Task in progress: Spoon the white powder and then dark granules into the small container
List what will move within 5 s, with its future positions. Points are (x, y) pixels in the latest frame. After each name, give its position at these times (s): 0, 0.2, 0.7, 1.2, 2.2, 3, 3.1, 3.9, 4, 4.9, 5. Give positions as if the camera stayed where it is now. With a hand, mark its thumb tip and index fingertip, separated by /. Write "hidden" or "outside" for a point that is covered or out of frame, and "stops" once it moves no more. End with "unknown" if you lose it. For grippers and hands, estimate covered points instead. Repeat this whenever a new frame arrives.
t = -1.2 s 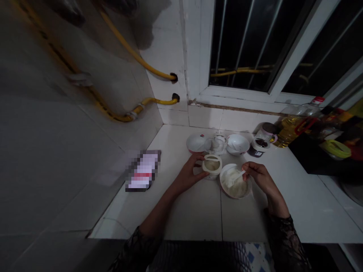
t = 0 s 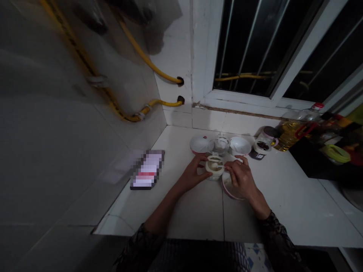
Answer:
small white plastic spoon: (222, 166) (230, 163) (237, 178) (238, 180) (236, 163) (244, 168) (245, 170) (244, 178) (244, 185) (232, 180) (236, 179)
right hand: (229, 166)/(225, 170) (243, 161)/(238, 165) (241, 168)/(240, 174) (242, 168)/(242, 175) (246, 156)/(245, 161) (254, 161)/(252, 165) (254, 163)/(251, 166) (257, 178)/(245, 180) (258, 183)/(246, 186) (241, 176)/(233, 179) (245, 174)/(236, 177)

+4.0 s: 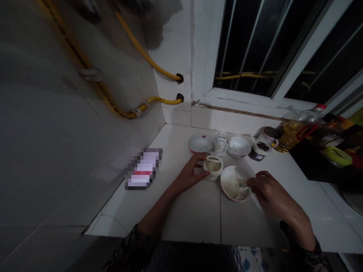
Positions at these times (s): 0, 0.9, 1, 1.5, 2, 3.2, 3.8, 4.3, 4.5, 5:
small white plastic spoon: (243, 187) (230, 181) (234, 180) (243, 177) (242, 177) (242, 175) (242, 179) (244, 177) (245, 176) (235, 162)
right hand: (258, 185)/(245, 188) (240, 177)/(232, 180) (245, 175)/(235, 178) (259, 181)/(245, 179) (251, 168)/(247, 174) (250, 168)/(248, 169) (249, 170)/(247, 172) (250, 168)/(250, 170) (252, 168)/(251, 169) (246, 159)/(245, 160)

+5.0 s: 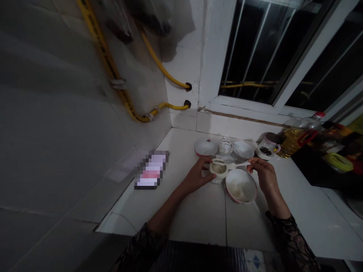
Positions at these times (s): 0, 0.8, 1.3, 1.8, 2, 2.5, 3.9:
small white plastic spoon: (239, 165) (243, 175) (243, 177) (244, 176) (244, 176) (227, 168) (245, 180)
right hand: (250, 162)/(249, 163) (250, 168)/(248, 173) (250, 170)/(248, 172) (251, 170)/(249, 171) (251, 170)/(249, 171) (237, 168)/(232, 170) (250, 174)/(248, 176)

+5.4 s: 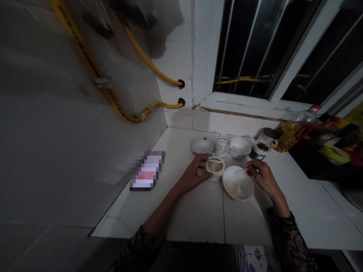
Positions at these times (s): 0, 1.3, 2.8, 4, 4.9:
small white plastic spoon: (240, 171) (242, 174) (237, 179) (242, 174) (240, 168)
right hand: (247, 165)/(246, 171) (249, 168)/(248, 168) (241, 170)/(237, 173) (250, 167)/(248, 169) (252, 163)/(248, 166)

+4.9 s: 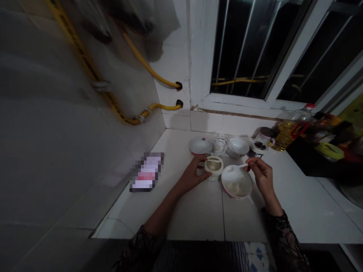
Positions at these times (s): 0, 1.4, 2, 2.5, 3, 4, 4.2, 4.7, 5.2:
small white plastic spoon: (238, 166) (242, 173) (242, 173) (241, 167) (221, 166) (239, 174) (240, 173) (239, 166) (222, 166)
right hand: (249, 161)/(246, 164) (249, 167)/(247, 168) (248, 167)/(247, 168) (248, 162)/(247, 163) (233, 170)/(225, 171) (243, 168)/(242, 170) (247, 166)/(246, 168) (247, 161)/(246, 162) (234, 169)/(227, 170)

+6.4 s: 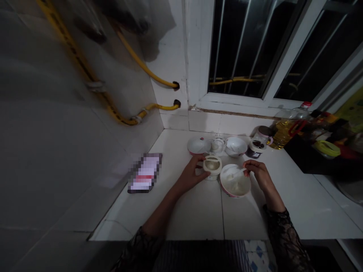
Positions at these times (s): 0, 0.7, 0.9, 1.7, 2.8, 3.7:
small white plastic spoon: (238, 172) (227, 157) (219, 166) (235, 180) (241, 171) (222, 162)
right hand: (245, 167)/(243, 168) (240, 156)/(236, 158) (230, 170)/(221, 171) (240, 171)/(238, 175) (249, 164)/(247, 165) (234, 166)/(226, 168)

